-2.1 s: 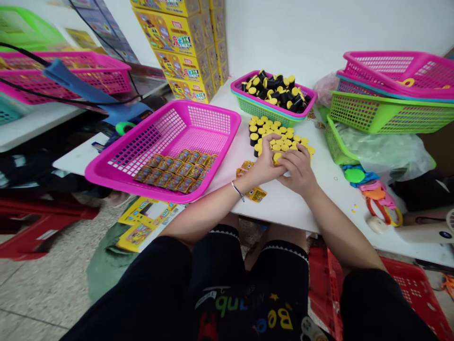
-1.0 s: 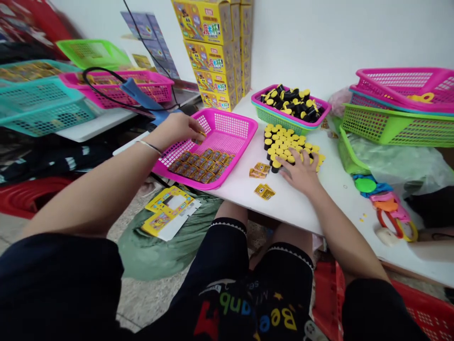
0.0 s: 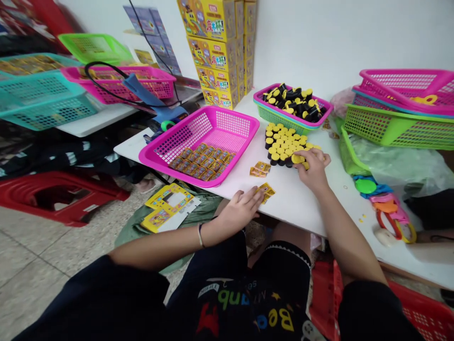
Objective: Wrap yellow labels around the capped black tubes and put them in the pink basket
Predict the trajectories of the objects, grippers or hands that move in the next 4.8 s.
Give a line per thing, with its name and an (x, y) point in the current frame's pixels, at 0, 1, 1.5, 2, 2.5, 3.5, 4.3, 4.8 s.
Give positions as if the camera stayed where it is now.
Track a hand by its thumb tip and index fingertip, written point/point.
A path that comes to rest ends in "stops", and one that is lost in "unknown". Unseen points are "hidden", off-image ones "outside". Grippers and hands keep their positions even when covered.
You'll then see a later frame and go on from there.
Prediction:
black tube with yellow cap: (297, 160) (317, 145) (309, 151) (305, 157) (297, 151) (289, 166) (220, 133) (195, 141)
yellow printed label: (262, 168) (298, 155) (298, 154) (299, 159) (296, 154) (288, 168) (220, 133) (195, 141)
left hand: (256, 211)/(265, 200) (299, 154)/(293, 165) (292, 155)/(299, 150) (307, 166)/(293, 168) (305, 159)/(298, 159) (296, 179)/(296, 173) (225, 144)/(225, 139) (199, 143)/(200, 142)
right hand: (296, 161)/(294, 155) (326, 146)/(321, 139) (315, 153)/(312, 144) (306, 164)/(308, 152) (292, 169)/(297, 150) (285, 177)/(289, 168) (310, 158)/(313, 145) (315, 155)/(317, 157)

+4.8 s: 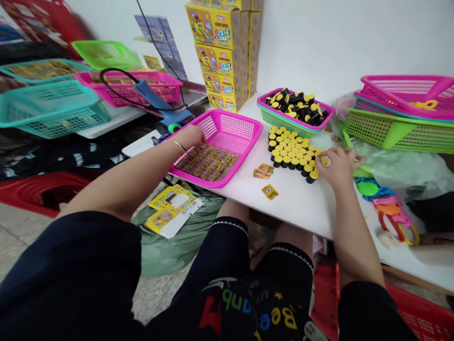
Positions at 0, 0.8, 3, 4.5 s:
black tube with yellow cap: (314, 176) (313, 178) (304, 160) (296, 159)
yellow printed label: (270, 191) (267, 203) (300, 169) (295, 163)
left hand: (204, 146)/(205, 145) (256, 211)/(266, 208) (303, 164)/(301, 137) (303, 166)/(295, 145)
right hand: (317, 157)/(320, 159) (311, 183)/(313, 174) (317, 163)/(308, 162) (292, 169)/(291, 162)

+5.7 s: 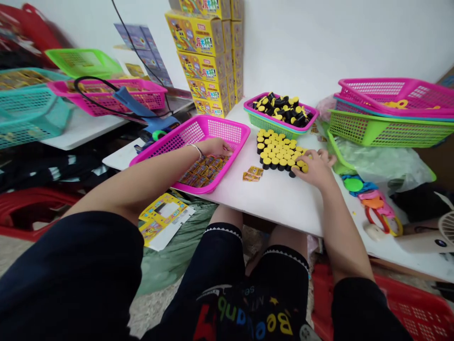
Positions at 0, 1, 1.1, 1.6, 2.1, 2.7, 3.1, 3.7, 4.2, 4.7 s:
black tube with yellow cap: (294, 171) (295, 164) (295, 165) (293, 164) (305, 151) (300, 152) (301, 153) (291, 155) stops
yellow printed label: (255, 171) hidden hidden (252, 178) (294, 158) (290, 162) (291, 158) (282, 155) stops
right hand: (294, 167)/(297, 163) (292, 168)/(296, 160) (292, 167)/(295, 160) (291, 167)/(294, 160) (299, 155)/(306, 143) (305, 149)/(303, 142) (303, 151)/(300, 143) (298, 157)/(287, 151) (289, 161)/(291, 155) (295, 161)/(287, 153)

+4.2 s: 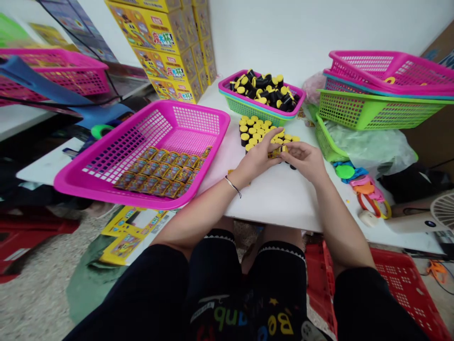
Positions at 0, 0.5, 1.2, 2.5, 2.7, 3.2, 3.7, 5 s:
black tube with yellow cap: (282, 150) (279, 150) (275, 148) (280, 162) (279, 162) (275, 161) hidden (196, 149)
left hand: (284, 159)/(282, 130) (287, 160)/(274, 129) (285, 161)/(277, 138) (283, 171)/(283, 140) (288, 170)/(278, 135) (275, 172)/(276, 155) unknown
right hand: (281, 155)/(282, 147) (288, 155)/(278, 145) (272, 169)/(271, 148) (271, 169)/(273, 159) (272, 176)/(274, 153) (277, 159)/(274, 162) (293, 149)/(288, 146) (286, 148)/(293, 146)

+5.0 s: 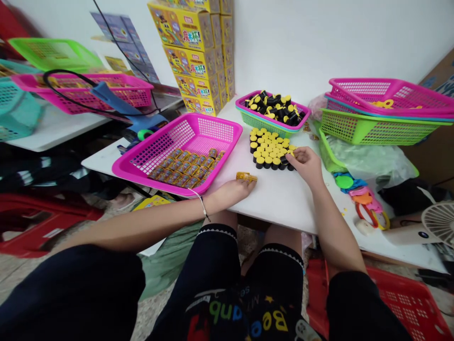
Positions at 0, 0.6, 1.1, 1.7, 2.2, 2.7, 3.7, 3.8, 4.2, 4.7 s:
black tube with yellow cap: (290, 157) (297, 151) (298, 149) (290, 150) (284, 155) (282, 154) (276, 160) (275, 160) (276, 160) (202, 136)
yellow printed label: (245, 177) (282, 160) (281, 161) (281, 157) (276, 157) (272, 154) hidden hidden hidden hidden
left hand: (242, 188)/(253, 183) (287, 162)/(278, 166) (278, 159)/(276, 163) (286, 161)/(288, 157) (282, 166)/(284, 149) (284, 159)/(275, 138) (285, 170)/(278, 146) (285, 170)/(278, 146) (282, 167)/(278, 154) (206, 144)/(208, 140)
right hand: (286, 155)/(294, 154) (301, 146)/(307, 147) (306, 144)/(306, 146) (289, 155)/(296, 156) (285, 160)/(285, 154) (276, 167)/(279, 148) (274, 171)/(277, 160) (274, 171)/(276, 162) (274, 169)/(273, 158) (286, 161)/(287, 149)

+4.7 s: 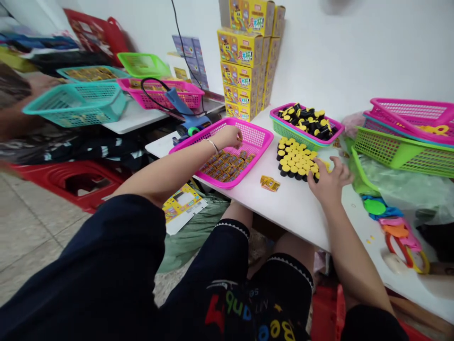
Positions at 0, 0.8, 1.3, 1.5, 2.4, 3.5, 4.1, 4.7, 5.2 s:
black tube with yellow cap: (239, 138) (241, 151) stops
black tube with yellow cap: hidden (317, 178) (317, 178) (314, 181) (334, 162) (323, 165) (313, 170) (312, 177) (306, 168)
yellow printed label: (270, 183) (270, 183) (276, 184) (272, 180) (323, 164) (312, 165) (306, 171) (304, 175) (298, 162)
left hand: (240, 146)/(242, 143) (243, 157)/(247, 154) (270, 189)/(273, 186) (266, 190)/(273, 189) (317, 170)/(309, 177) (308, 169)/(316, 158) (311, 179)/(314, 155) (305, 184)/(321, 164) (308, 169)/(303, 146)
right hand: (312, 173)/(315, 161) (324, 171)/(325, 167) (313, 180)/(320, 175) (310, 181)/(317, 177) (340, 158)/(340, 160) (324, 166)/(325, 158) (311, 170)/(319, 163) (309, 183)/(312, 173) (297, 180)/(304, 160)

